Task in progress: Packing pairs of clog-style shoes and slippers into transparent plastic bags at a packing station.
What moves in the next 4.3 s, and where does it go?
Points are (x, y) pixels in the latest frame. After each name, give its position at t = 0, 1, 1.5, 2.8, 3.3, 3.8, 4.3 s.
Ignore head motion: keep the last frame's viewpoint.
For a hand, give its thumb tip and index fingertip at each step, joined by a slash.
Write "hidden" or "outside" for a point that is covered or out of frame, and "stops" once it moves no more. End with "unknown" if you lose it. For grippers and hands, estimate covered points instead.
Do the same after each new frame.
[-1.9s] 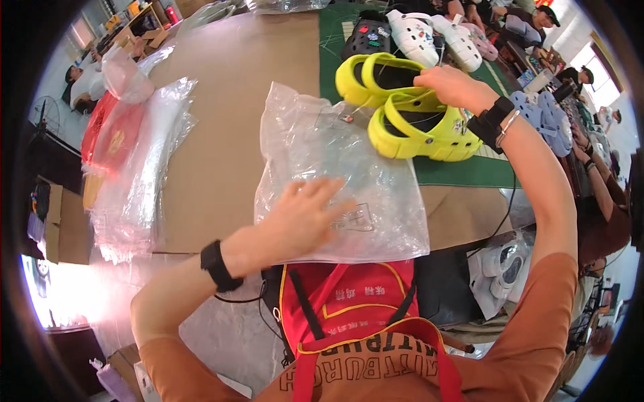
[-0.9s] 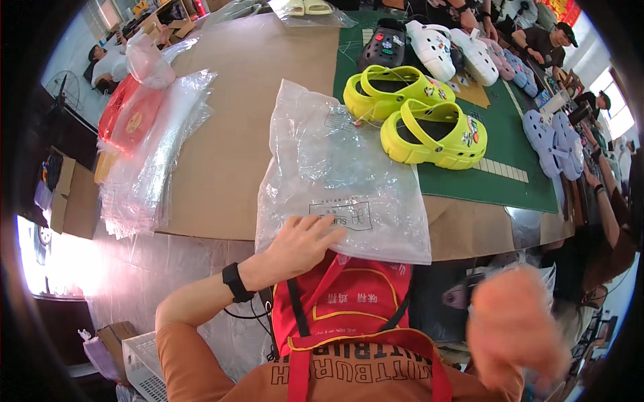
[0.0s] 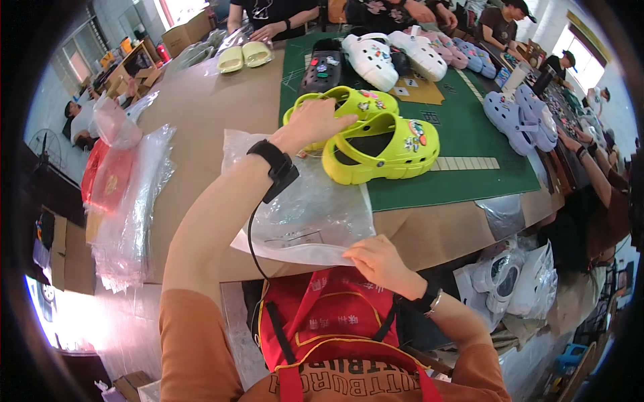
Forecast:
pair of lime-yellow clogs with charms: (364, 136) (372, 135) (364, 132) (187, 225) (190, 221) (191, 226) (191, 226)
left hand: (354, 121)/(330, 110) (375, 136)/(358, 115) (360, 132)/(357, 121) (180, 218)/(170, 198) (181, 219)/(169, 194) (178, 227)/(175, 206) (308, 253)/(302, 247)
right hand: (355, 260)/(348, 255) (353, 262)/(346, 258) (356, 255)/(349, 252) (361, 281)/(357, 269) (358, 276)/(358, 270) (359, 250)/(361, 245) (357, 254)/(362, 245)

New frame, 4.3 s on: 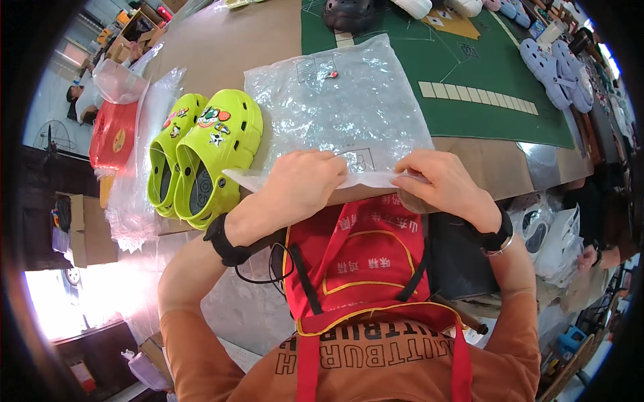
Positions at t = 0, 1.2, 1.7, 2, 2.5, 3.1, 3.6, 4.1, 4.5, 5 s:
clear plastic bag with SLIPPER logo: (337, 119) (337, 128) (337, 123) (339, 125) (336, 125) (334, 129) (349, 125) (366, 135) (393, 142) (393, 146)
small red shoe charm: (333, 74) (333, 74) (333, 74) (333, 74) (333, 74) (333, 74) (333, 74) (333, 74) (333, 74) (350, 115)
left hand: (343, 181)/(335, 174) (354, 217)/(350, 210) (343, 196)/(339, 200) (358, 205)/(354, 195) (374, 195)/(377, 189) (374, 204)/(370, 201) (400, 178)/(403, 174) (441, 214)/(443, 207) (385, 150)/(387, 133) (356, 170)/(363, 145)
right hand: (400, 182)/(404, 173) (412, 202)/(412, 190) (435, 163)/(436, 129) (407, 174)/(401, 161) (415, 167)/(419, 131) (410, 186)/(415, 150) (407, 265)/(396, 287) (372, 159)/(373, 127) (394, 124)/(397, 109) (367, 123)/(365, 103)

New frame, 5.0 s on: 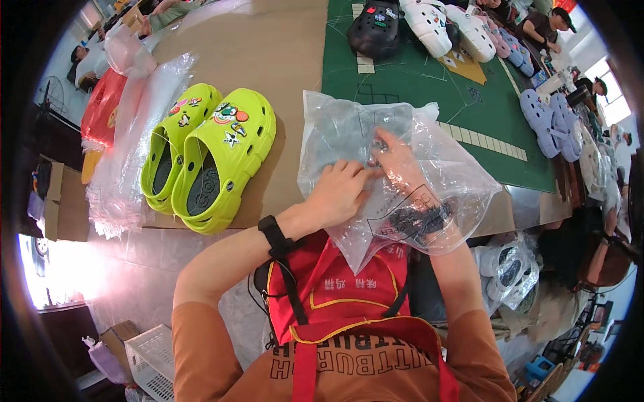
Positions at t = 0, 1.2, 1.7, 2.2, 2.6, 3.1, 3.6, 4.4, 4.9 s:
clear plastic bag with SLIPPER logo: (392, 176) (355, 173) (305, 145) (305, 145) (305, 145) (380, 176) (367, 177) (389, 168) (441, 189)
clear plastic bag with slipper drawing: hidden (582, 119) (582, 119) (582, 119) (519, 147) (480, 161) (485, 183) (476, 159) (503, 201)
left hand: (362, 195)/(373, 173) (343, 205)/(353, 181) (349, 209)/(355, 180) (355, 230)/(357, 194) (350, 221)/(357, 187) (362, 229)/(374, 199) (356, 261)/(380, 230) (315, 139)/(335, 115) (421, 133)/(455, 115)
right hand: (377, 151)/(377, 132) (519, 205)/(515, 202) (527, 165)/(522, 165) (584, 111)/(599, 112) (473, 206)/(472, 172) (457, 160)/(458, 141) (438, 198)/(433, 166) (454, 185)/(447, 154) (442, 193)/(430, 169)

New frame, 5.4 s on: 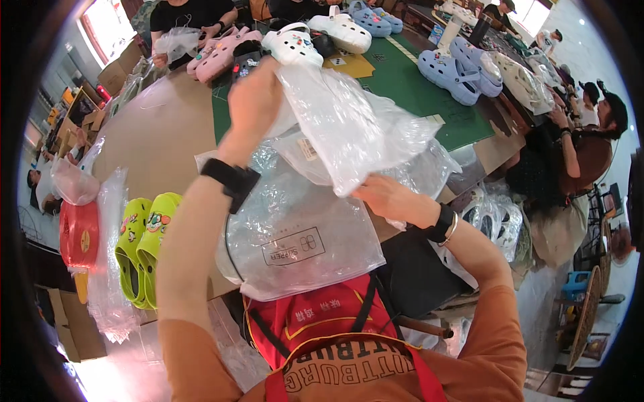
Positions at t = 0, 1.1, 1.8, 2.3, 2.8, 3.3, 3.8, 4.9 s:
clear plastic bag with slipper drawing: (402, 176) (366, 204) (366, 204) (366, 204) (366, 204) (372, 213) (369, 211) (284, 244)
clear plastic bag with slipper drawing: (352, 126) (348, 125) (364, 132) (377, 152) (368, 166) (394, 165) (391, 163) (280, 186)
left hand: (274, 78)/(278, 69) (325, 139)/(339, 126) (302, 183)/(319, 160) (398, 236)/(405, 219) (363, 217)/(360, 203) (362, 212)/(370, 187) (313, 161)/(291, 146) (226, 268)/(207, 247)
right hand: (369, 206)/(346, 194) (410, 107)/(430, 76) (431, 150)/(425, 133) (420, 124)/(409, 108) (379, 145)/(382, 125) (413, 222)/(411, 190) (414, 214)/(413, 185) (336, 259)/(313, 239)

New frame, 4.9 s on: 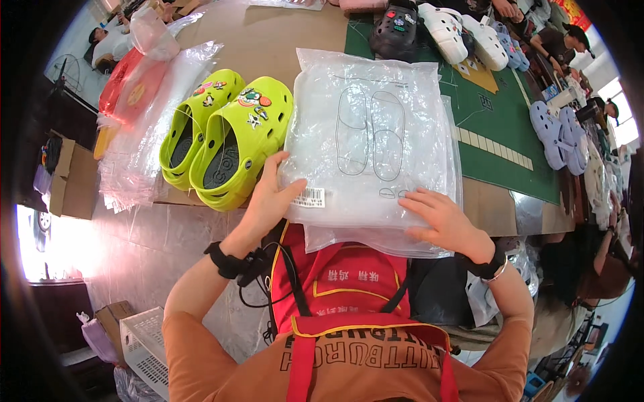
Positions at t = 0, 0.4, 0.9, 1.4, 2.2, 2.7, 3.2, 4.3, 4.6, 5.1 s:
pair of lime-yellow clogs with charms: (226, 138) (226, 138) (226, 138) (227, 134) (211, 131) (324, 238) (314, 204) (328, 178) (326, 176) (331, 173)
clear plastic bag with slipper drawing: (372, 191) (371, 202) (454, 176) stops
clear plastic bag with slipper drawing: (367, 139) (366, 138) (369, 135) (362, 126) (368, 133) (376, 106) (414, 120) (392, 122) (387, 118) (387, 105)
left hand: (301, 185)/(287, 154) (332, 215)/(342, 196) (313, 154)/(320, 138) (198, 141)/(182, 118) (180, 151)/(186, 136) (279, 227)/(293, 207) (282, 204)/(273, 190) (251, 123)/(256, 114) (274, 140)/(279, 132) (273, 105)/(269, 112)
right hand: (413, 231)/(404, 201) (413, 215)/(406, 195) (433, 210)/(414, 202) (436, 194)/(438, 167) (438, 187)/(431, 169) (408, 176)/(404, 143) (413, 214)/(405, 169) (398, 244)/(398, 213) (378, 242)/(390, 210) (413, 195)/(402, 192)

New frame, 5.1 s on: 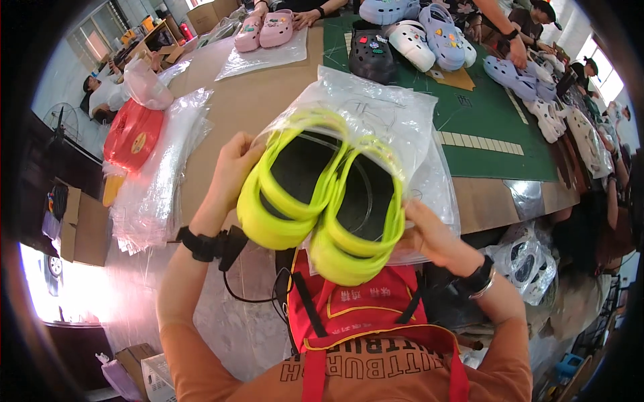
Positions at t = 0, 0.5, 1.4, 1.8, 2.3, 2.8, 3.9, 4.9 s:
pair of lime-yellow clogs with charms: (324, 196) (369, 78) (355, 144) (351, 158) (357, 156) (358, 157) (585, 223) (563, 273)
clear plastic bag with slipper drawing: (362, 126) (396, 83) (363, 151) (362, 168) (365, 168) (367, 169) (582, 219) (559, 266)
left hand: (263, 143)/(262, 150) (255, 62)/(255, 68) (251, 200)/(257, 198) (269, 252)/(271, 253) (281, 237)/(274, 206) (284, 232)/(289, 207) (328, 227)/(337, 201) (352, 211)/(348, 207)
right hand: (402, 202)/(393, 202) (479, 66)/(464, 86) (460, 224)/(454, 223) (447, 206)/(412, 221) (375, 216)/(366, 201) (363, 217)/(365, 218) (562, 246)/(563, 244) (431, 247)/(415, 230)

